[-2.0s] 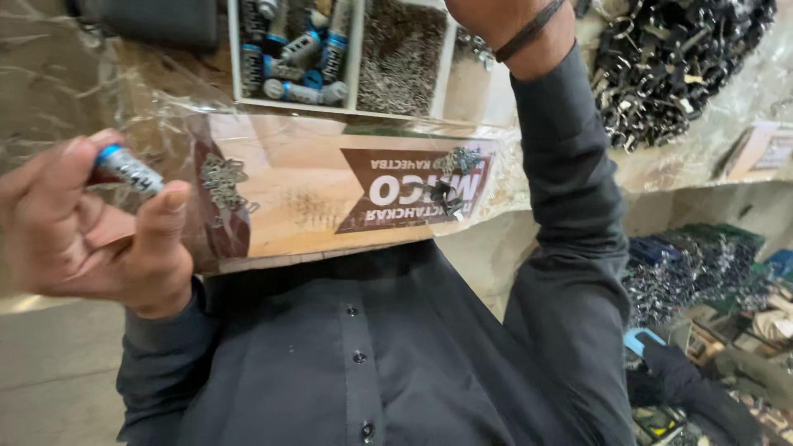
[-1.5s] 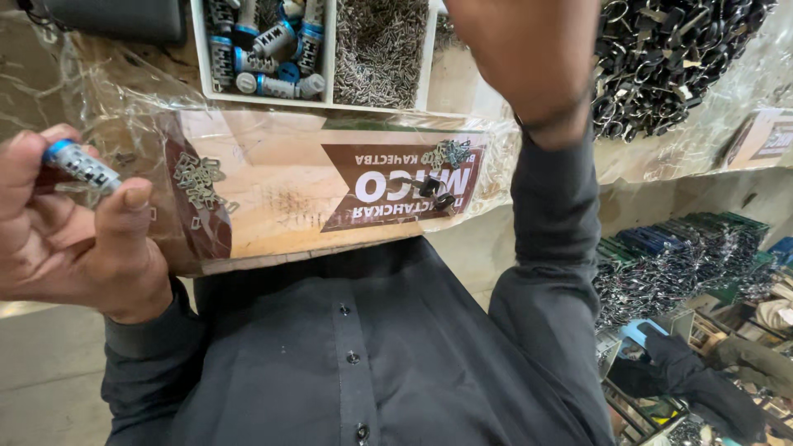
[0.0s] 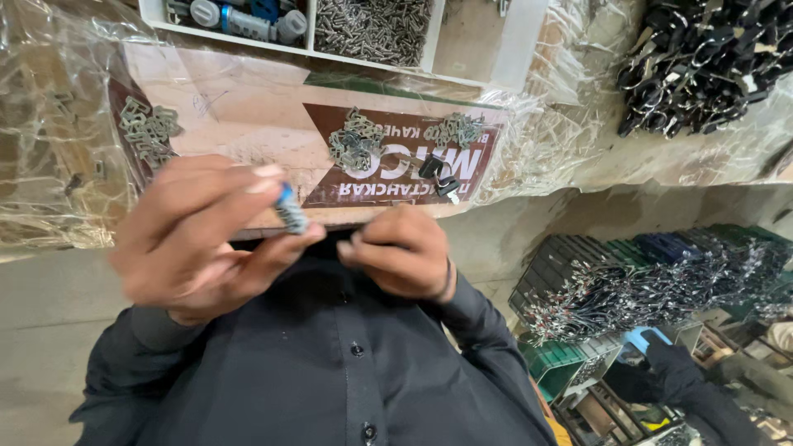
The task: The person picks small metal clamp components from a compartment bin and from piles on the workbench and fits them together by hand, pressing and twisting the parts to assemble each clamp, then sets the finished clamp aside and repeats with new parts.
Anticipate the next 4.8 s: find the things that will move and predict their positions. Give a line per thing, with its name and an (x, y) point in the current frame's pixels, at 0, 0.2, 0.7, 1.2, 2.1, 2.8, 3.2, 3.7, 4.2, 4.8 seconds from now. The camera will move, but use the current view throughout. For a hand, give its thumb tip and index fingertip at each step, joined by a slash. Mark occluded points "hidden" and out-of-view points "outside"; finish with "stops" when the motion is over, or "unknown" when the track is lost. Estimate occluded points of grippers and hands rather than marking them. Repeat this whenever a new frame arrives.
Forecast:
grey lock cylinder with blue cap: (289, 208) (355, 220) (370, 231) (380, 228) (81, 243) (353, 220) (360, 216) (384, 210) (369, 198) (384, 215)
black-headed keys on ring: (439, 175) (439, 175) (439, 175) (439, 175) (439, 175) (439, 175) (439, 175) (439, 175) (446, 227) (439, 206)
left hand: (317, 235)/(277, 187) (358, 240)/(343, 194) (368, 245)/(368, 206) (377, 239)/(384, 205) (139, 253)/(46, 227) (360, 241)/(345, 195) (361, 235)/(353, 194) (355, 235)/(375, 203) (360, 211)/(371, 183) (375, 226)/(386, 199)
right hand: (356, 259)/(352, 246) (395, 239)/(402, 227) (387, 239)/(404, 236) (387, 228)/(402, 224) (240, 228)/(220, 175) (383, 232)/(392, 220) (380, 224)/(386, 215) (425, 219)/(445, 198) (431, 221)/(455, 203) (444, 218)/(462, 195)

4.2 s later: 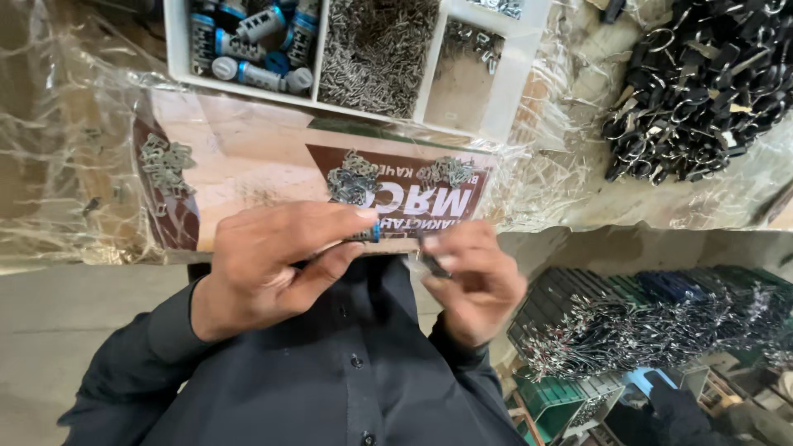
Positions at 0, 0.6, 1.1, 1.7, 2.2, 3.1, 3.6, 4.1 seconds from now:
grey lock cylinder with blue cap: (362, 233) (374, 250) (351, 232) hidden hidden hidden hidden hidden
black-headed keys on ring: (434, 263) (427, 243) (391, 227) hidden hidden hidden hidden hidden
left hand: (353, 245)/(364, 220) (365, 260)/(376, 237) (348, 248)/(331, 217) (317, 254)/(295, 225) (313, 278)/(343, 254) (336, 213)/(366, 201) (340, 224)/(348, 177) (279, 280)/(282, 264)
right hand: (421, 256)/(443, 240) (433, 254)/(449, 235) (380, 239)/(391, 212) (559, 118)/(631, 3) (503, 236)/(495, 194) (468, 287)/(460, 250) (464, 277)/(456, 245) (471, 246)/(463, 218)

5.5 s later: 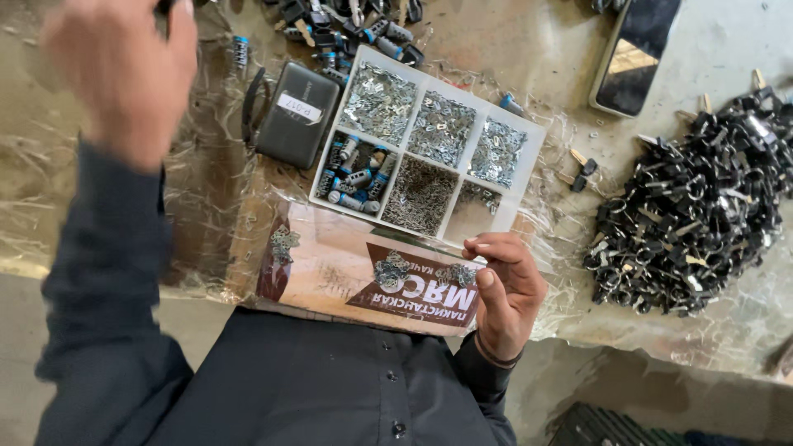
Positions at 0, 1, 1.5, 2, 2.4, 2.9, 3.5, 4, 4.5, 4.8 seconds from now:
grey lock cylinder with blue cap: hidden (392, 313) (388, 314) (384, 314) (398, 314) (397, 310) (328, 287) (384, 314) (381, 359) (336, 345)
black-headed keys on ring: hidden (419, 317) (459, 307) (446, 325) (454, 326) (422, 307) (490, 337) (443, 298) stops
right hand: (483, 269)/(482, 247) (403, 323)/(418, 298) (472, 310)/(475, 302) (433, 323)/(457, 311) (431, 320)/(455, 313) (444, 341)/(487, 299) (491, 341)/(511, 326) (442, 309)/(454, 301) (405, 354)/(408, 333) (350, 345)/(361, 320)

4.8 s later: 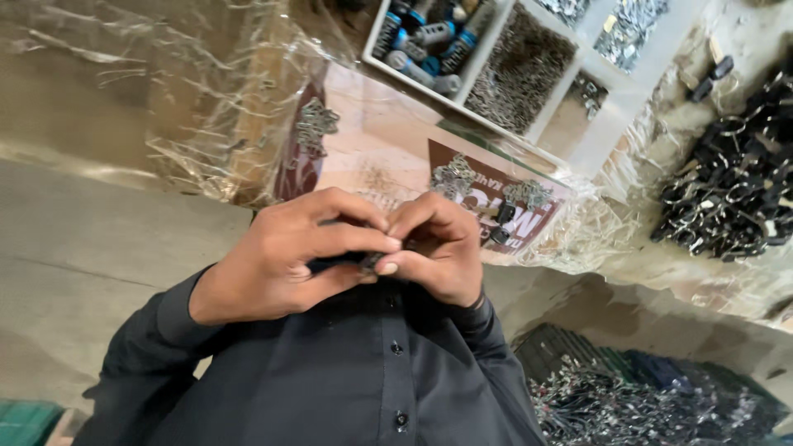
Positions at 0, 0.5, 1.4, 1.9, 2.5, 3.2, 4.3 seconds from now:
grey lock cylinder with blue cap: (370, 261) (283, 195) (385, 209) (378, 167) (443, 164) (459, 169) (458, 167)
left hand: (368, 273)/(385, 244) (292, 205)/(275, 170) (383, 217)/(385, 184) (377, 178)/(378, 138) (440, 177)/(450, 134) (456, 173)/(465, 133) (452, 183)/(459, 135)
right hand: (385, 262)/(398, 234) (330, 223)/(347, 175) (418, 227)/(423, 217) (438, 180)/(456, 159) (562, 87)/(571, 90) (478, 175)/(483, 164) (480, 183)/(480, 176)

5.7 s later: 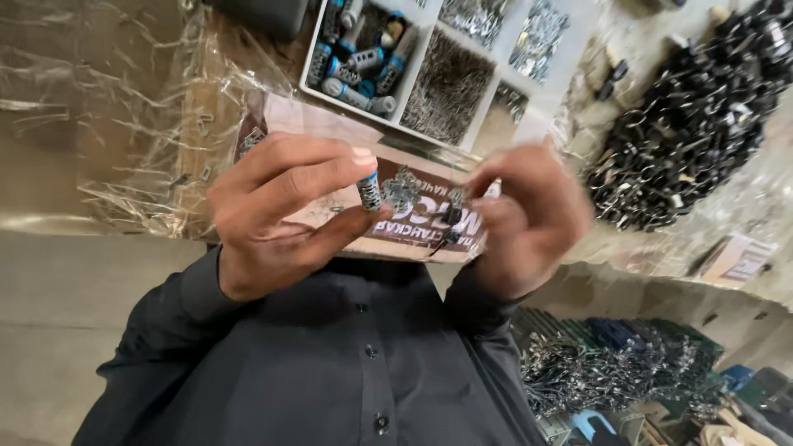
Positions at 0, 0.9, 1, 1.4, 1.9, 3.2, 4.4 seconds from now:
grey lock cylinder with blue cap: (369, 190) (381, 243) (390, 242) (392, 247) (394, 244) (245, 207) (370, 234)
left hand: (377, 203)/(364, 159) (370, 256)/(378, 225) (380, 256)/(392, 221) (382, 258)/(391, 229) (388, 254)/(400, 228) (261, 223)/(220, 184) (367, 252)/(363, 214)
right hand: (464, 196)/(483, 166) (410, 249)/(425, 248) (412, 252)/(433, 251) (394, 259)/(416, 256) (400, 251)/(408, 240) (276, 240)/(297, 172) (398, 240)/(397, 233)

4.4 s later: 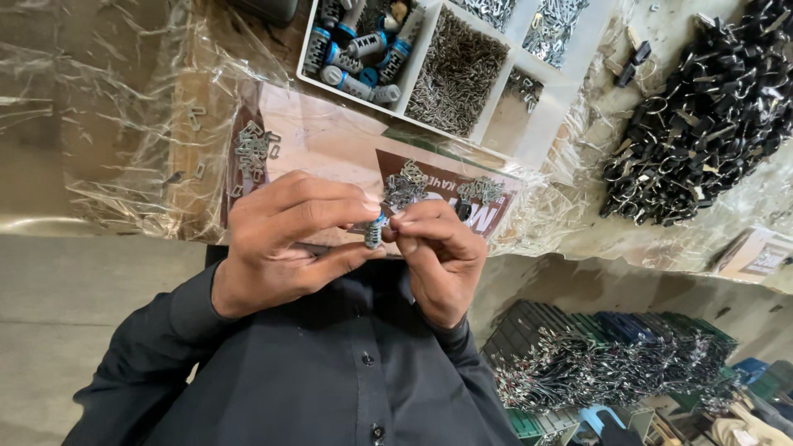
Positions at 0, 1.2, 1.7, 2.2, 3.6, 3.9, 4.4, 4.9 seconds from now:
grey lock cylinder with blue cap: (374, 229) (360, 206) (379, 225) (387, 230) (410, 245) (414, 240) (387, 231) hidden
black-headed keys on ring: (463, 212) (463, 212) (463, 212) hidden (446, 245) (431, 236) (413, 233) hidden
left hand: (372, 248)/(367, 209) (361, 225)/(356, 183) (374, 238)/(371, 205) (380, 250)/(383, 212) (400, 253)/(412, 232) (397, 252)/(413, 232) (370, 238)/(369, 208) (302, 204)/(270, 154)
right hand: (405, 235)/(403, 228) (382, 239)/(382, 221) (390, 244)/(398, 237) (405, 246)/(418, 206) (446, 254)/(464, 246) (433, 237)/(450, 231) (421, 234)/(425, 217) (532, 132)/(558, 96)

